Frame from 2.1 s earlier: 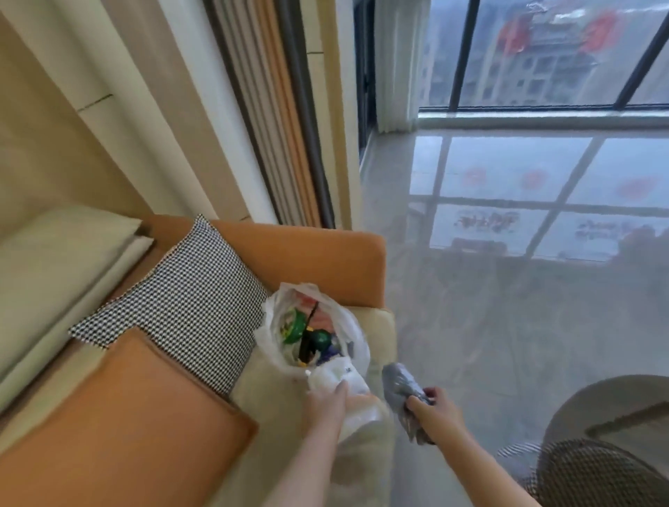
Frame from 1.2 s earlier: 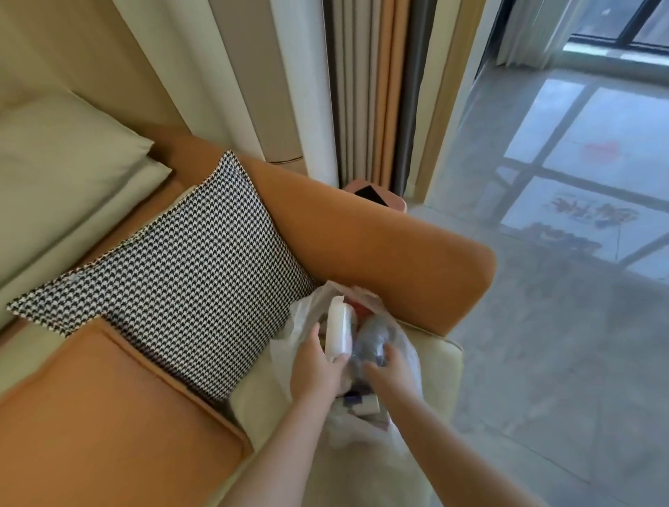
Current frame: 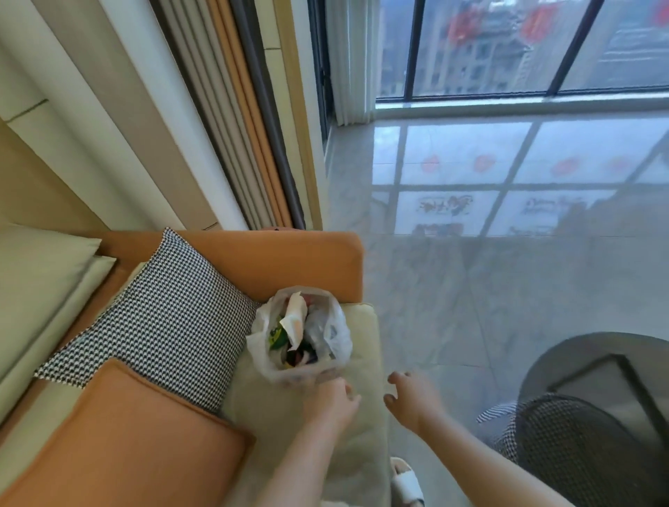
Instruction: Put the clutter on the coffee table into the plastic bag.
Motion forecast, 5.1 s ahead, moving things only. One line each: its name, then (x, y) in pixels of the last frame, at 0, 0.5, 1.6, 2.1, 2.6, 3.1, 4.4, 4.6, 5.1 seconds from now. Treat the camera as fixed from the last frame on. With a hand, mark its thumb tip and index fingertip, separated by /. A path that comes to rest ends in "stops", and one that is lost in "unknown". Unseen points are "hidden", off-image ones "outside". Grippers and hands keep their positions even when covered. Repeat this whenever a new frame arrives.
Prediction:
black-framed eyeglasses: hidden hidden outside outside outside outside outside outside (403, 453)
yellow sachet: hidden hidden outside outside outside outside outside outside (457, 470)
left hand: (359, 390)/(349, 384) (494, 493)/(476, 487) outside outside outside outside outside outside (409, 492)/(411, 482)
right hand: (385, 390)/(389, 374) outside/(551, 491) unknown

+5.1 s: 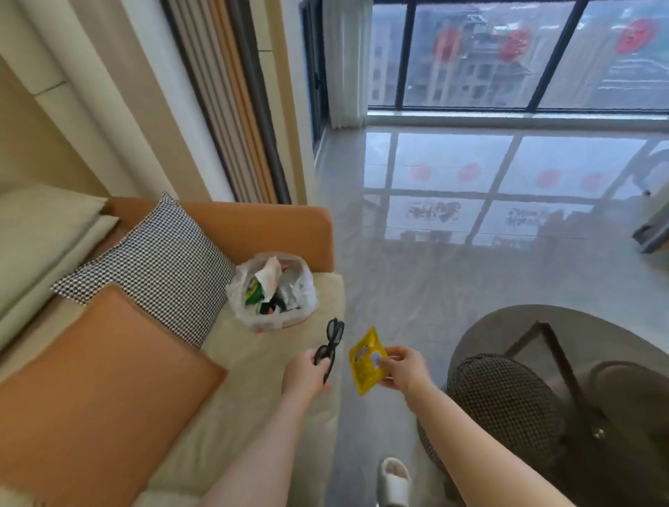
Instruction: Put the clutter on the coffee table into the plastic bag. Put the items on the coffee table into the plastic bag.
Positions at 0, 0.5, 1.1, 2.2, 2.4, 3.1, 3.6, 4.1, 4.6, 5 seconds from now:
black-framed eyeglasses: (329, 348) (298, 311) (257, 293) (259, 295) (262, 303) (262, 303) hidden hidden hidden hidden
yellow sachet: (368, 361) (341, 308) (297, 279) (276, 269) (276, 269) (276, 269) hidden hidden hidden hidden
left hand: (325, 362)/(328, 358) (298, 311)/(300, 316) (251, 284)/(255, 296) (249, 279)/(244, 282) (243, 283)/(240, 286) (218, 359)/(213, 371) outside outside outside outside
right hand: (377, 361)/(377, 357) (348, 302)/(347, 297) (302, 266)/(294, 265) (276, 262)/(273, 264) (266, 263)/(260, 267) (227, 337)/(228, 334) outside outside outside outside

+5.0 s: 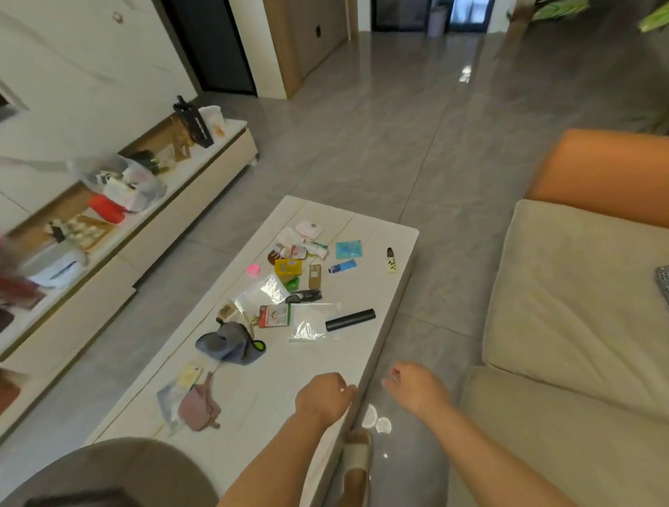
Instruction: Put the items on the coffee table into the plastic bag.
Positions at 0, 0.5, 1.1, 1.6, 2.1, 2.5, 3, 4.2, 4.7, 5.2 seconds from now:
flat clear-and-white packet: (314, 322) (314, 322) (323, 324) (324, 328) (332, 313) (378, 317) (512, 407) hidden hidden hidden
black remote control: (350, 319) (350, 319) (347, 320) (345, 325) (360, 304) (399, 297) (561, 411) hidden hidden hidden
left hand: (355, 380)/(345, 383) (325, 315)/(318, 310) (320, 310)/(323, 295) (322, 303)/(321, 300) (325, 282)/(323, 283) (369, 279)/(364, 279) (522, 376)/(517, 369) unknown
right hand: (384, 377)/(400, 386) (354, 317)/(359, 314) (354, 310)/(351, 304) (360, 330)/(357, 318) (361, 300)/(365, 301) (409, 300)/(402, 307) (556, 431)/(557, 432) unknown

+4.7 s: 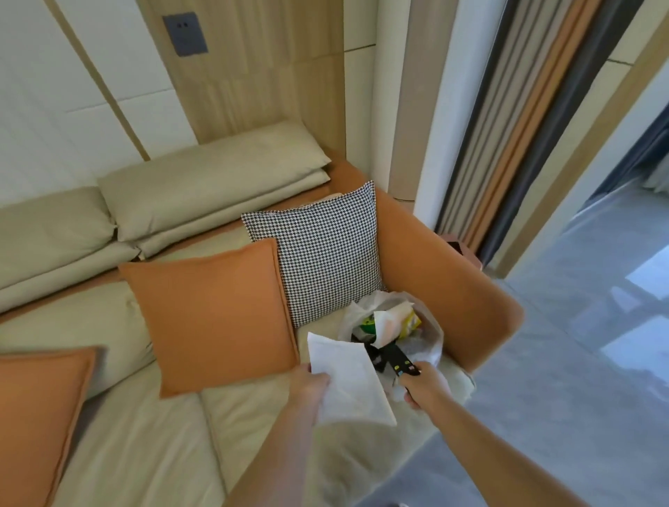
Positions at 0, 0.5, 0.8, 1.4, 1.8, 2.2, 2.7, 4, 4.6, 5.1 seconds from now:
white plastic bag: (395, 340) (395, 340) (395, 340) (395, 340) (394, 343) (394, 338) (380, 333) (396, 333) (374, 347) (374, 347)
flat clear-and-white packet: (349, 381) (380, 354) (383, 358) (373, 358) (373, 358) (373, 358) (373, 358) (373, 358) hidden hidden
black remote control: (400, 362) (422, 340) (417, 337) (407, 342) (407, 342) (407, 342) hidden hidden hidden hidden
left hand: (325, 383)/(328, 370) (359, 350)/(364, 345) (358, 349)/(363, 343) (354, 331)/(337, 316) (355, 329)/(352, 332) (351, 325)/(350, 328) (325, 304)/(325, 307) (349, 330)/(336, 321) (262, 430)/(245, 419) outside
right hand: (405, 379)/(403, 377) (424, 343)/(422, 347) (418, 340)/(419, 341) (399, 347)/(415, 332) (401, 367)/(408, 352) (412, 354)/(409, 341) (417, 346)/(413, 330) (407, 353)/(408, 349) (301, 411)/(298, 390) outside

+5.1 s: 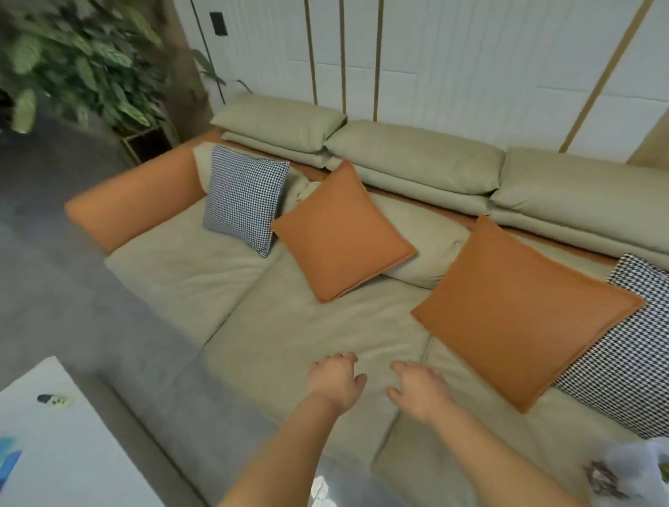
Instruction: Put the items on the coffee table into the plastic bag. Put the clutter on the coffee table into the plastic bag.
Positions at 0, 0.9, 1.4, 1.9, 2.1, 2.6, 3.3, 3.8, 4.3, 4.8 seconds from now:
pink zip pouch: hidden outside outside outside outside outside outside outside (93, 405) (254, 289)
gray cloth with black trim: hidden outside outside outside outside outside outside outside (158, 378) (298, 302)
left hand: (363, 372)/(352, 357) (115, 466)/(104, 478) outside outside outside outside outside outside (105, 401)/(76, 398) (251, 295)/(248, 275)
right hand: (384, 383)/(390, 360) (142, 417)/(144, 405) outside outside outside outside outside outside (142, 352)/(141, 347) (294, 273)/(298, 268)

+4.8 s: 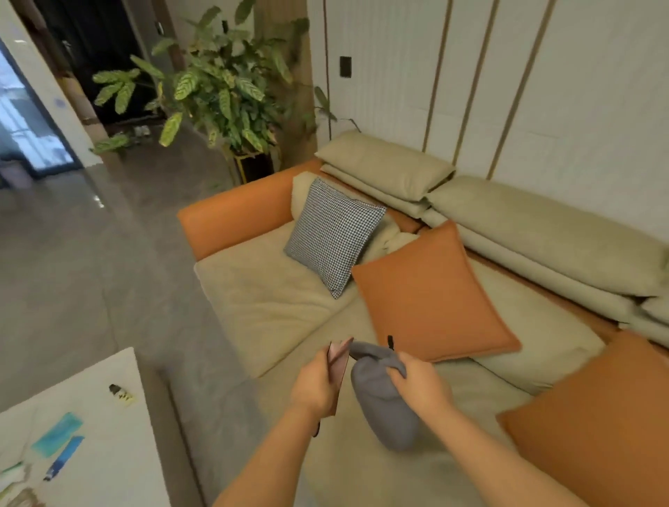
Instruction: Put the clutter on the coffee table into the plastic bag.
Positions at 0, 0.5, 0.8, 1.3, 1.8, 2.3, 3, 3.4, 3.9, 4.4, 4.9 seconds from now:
pink zip pouch: (338, 368) (457, 396) (568, 478) outside hidden outside outside hidden hidden hidden hidden
gray cloth with black trim: (383, 395) (510, 469) outside outside hidden outside outside outside outside stops
left hand: (335, 379)/(334, 350) (446, 402)/(460, 374) (549, 483)/(579, 464) outside unknown
right hand: (388, 365)/(391, 356) (546, 440)/(550, 434) outside unknown

